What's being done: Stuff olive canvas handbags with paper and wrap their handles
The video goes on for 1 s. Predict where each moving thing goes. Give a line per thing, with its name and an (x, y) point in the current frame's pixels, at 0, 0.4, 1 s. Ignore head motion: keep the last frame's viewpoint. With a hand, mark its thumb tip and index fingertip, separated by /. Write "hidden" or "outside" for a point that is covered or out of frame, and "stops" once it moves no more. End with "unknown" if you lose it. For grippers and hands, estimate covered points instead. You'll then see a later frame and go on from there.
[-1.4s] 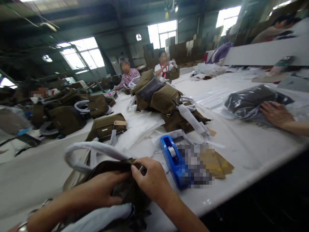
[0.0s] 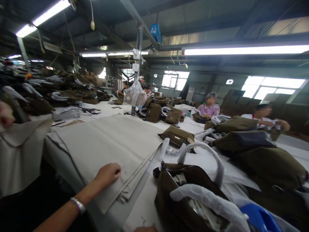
left hand: (119, 172)/(118, 174) (116, 178)/(120, 174) (116, 171)/(117, 172)

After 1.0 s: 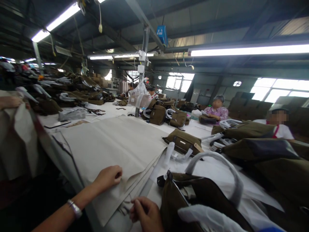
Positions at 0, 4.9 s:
large beige stuffing paper sheet: (113, 150) (260, 176)
right hand: (136, 199)/(130, 202) outside/(307, 209)

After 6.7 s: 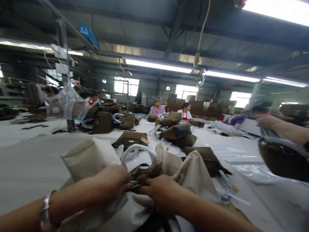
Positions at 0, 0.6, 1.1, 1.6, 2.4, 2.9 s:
coiled black strap: hidden hidden hidden hidden (134, 160) (154, 181)
left hand: (128, 183)/(123, 187) (115, 173)/(109, 182) (120, 178)/(113, 182) (125, 170)/(124, 164) (125, 173)/(132, 154) (136, 186)/(159, 179)
right hand: (152, 206)/(135, 190) (154, 206)/(142, 193) (149, 206)/(140, 193) (151, 212)/(141, 196) (153, 202)/(143, 192) unknown

